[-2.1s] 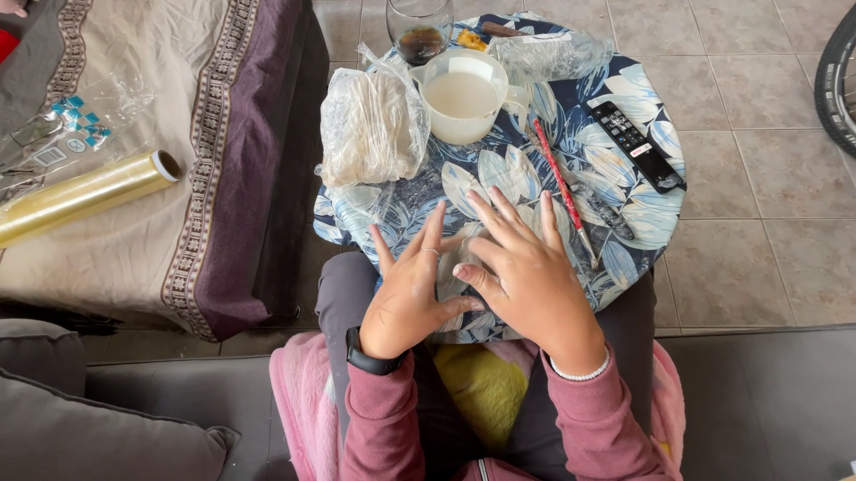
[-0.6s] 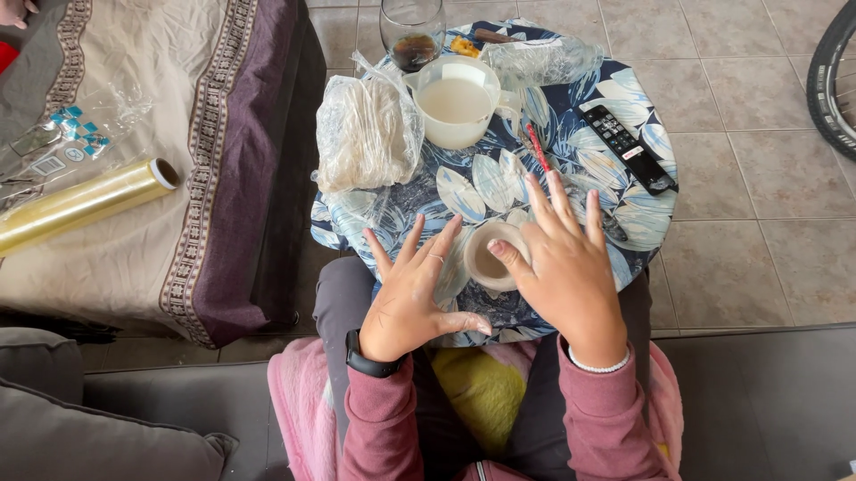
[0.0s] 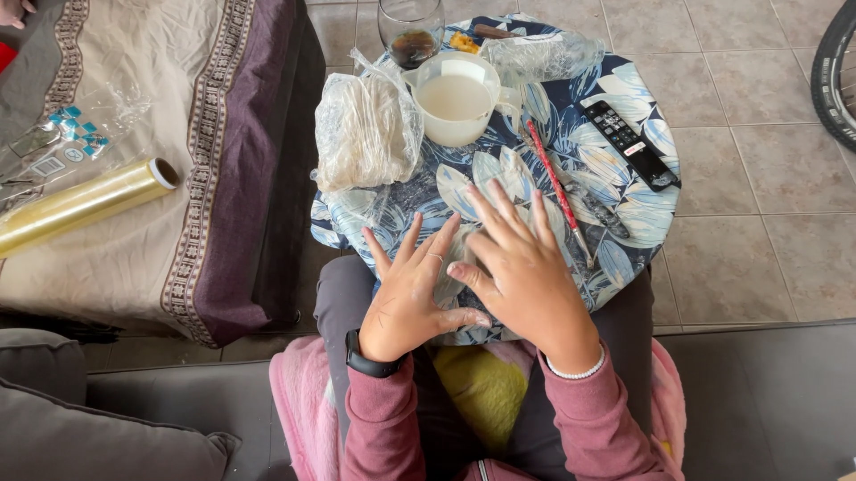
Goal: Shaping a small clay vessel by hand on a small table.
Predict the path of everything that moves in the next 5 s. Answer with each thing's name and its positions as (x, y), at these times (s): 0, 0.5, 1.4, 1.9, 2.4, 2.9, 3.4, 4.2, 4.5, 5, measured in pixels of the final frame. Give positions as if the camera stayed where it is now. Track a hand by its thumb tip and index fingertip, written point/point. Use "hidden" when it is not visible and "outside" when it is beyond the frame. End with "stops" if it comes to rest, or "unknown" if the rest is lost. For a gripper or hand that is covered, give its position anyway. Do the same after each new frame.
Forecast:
left hand: (488, 331)/(458, 222) (484, 329)/(431, 206) (484, 325)/(427, 203) (482, 324)/(430, 207) (481, 326)/(432, 208) (474, 301)/(439, 208) (468, 296)/(433, 195) (455, 280)/(404, 204) (457, 282)/(404, 203) (462, 285)/(406, 203)
right hand: (444, 270)/(478, 263) (498, 293)/(502, 284) (485, 240)/(524, 239) (451, 263)/(474, 246) (495, 286)/(500, 291) (517, 242)/(541, 273) (465, 247)/(475, 241) (466, 282)/(484, 300) (496, 287)/(516, 313) (516, 255)/(533, 278)

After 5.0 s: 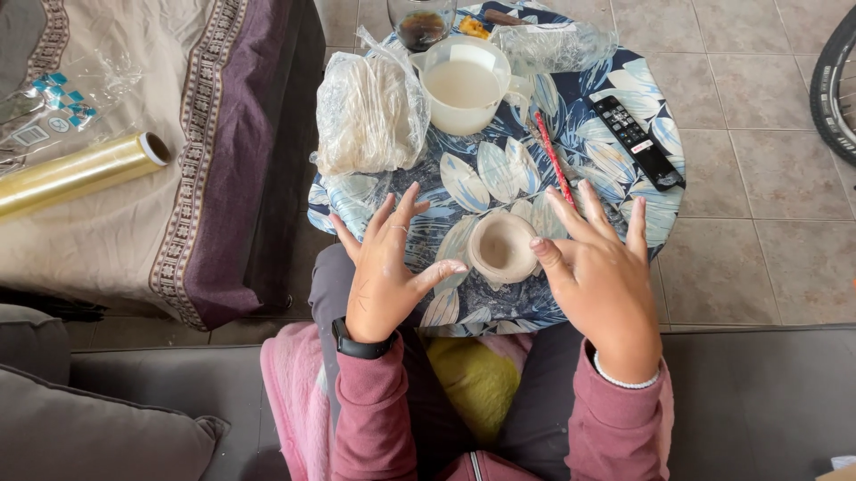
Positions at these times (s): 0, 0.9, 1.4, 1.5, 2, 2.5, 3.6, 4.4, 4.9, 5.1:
left hand: (470, 275)/(416, 188) (470, 277)/(426, 194) (473, 293)/(431, 200) (474, 296)/(431, 198) (474, 297)/(432, 198) (475, 294)/(435, 198) (454, 286)/(449, 200) (491, 304)/(458, 209) (479, 285)/(474, 230) (479, 279)/(468, 238)
right hand: (529, 246)/(542, 270) (448, 249)/(468, 247) (469, 281)/(473, 275) (478, 285)/(483, 276) (527, 267)/(546, 305) (519, 228)/(535, 247) (441, 281)/(467, 283) (535, 258)/(555, 293) (496, 231)/(512, 227) (468, 245)/(489, 229)

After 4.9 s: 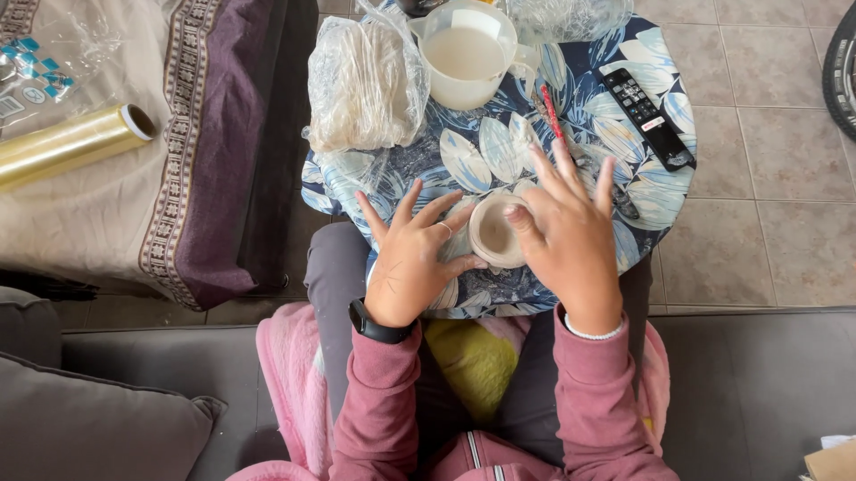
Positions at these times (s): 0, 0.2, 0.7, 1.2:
left hand: (481, 267)/(477, 209) (481, 261)/(470, 217) (437, 243)/(414, 202) (440, 240)/(421, 192)
right hand: (503, 211)/(517, 207) (473, 225)/(493, 208) (474, 254)/(467, 261) (454, 258)/(496, 181)

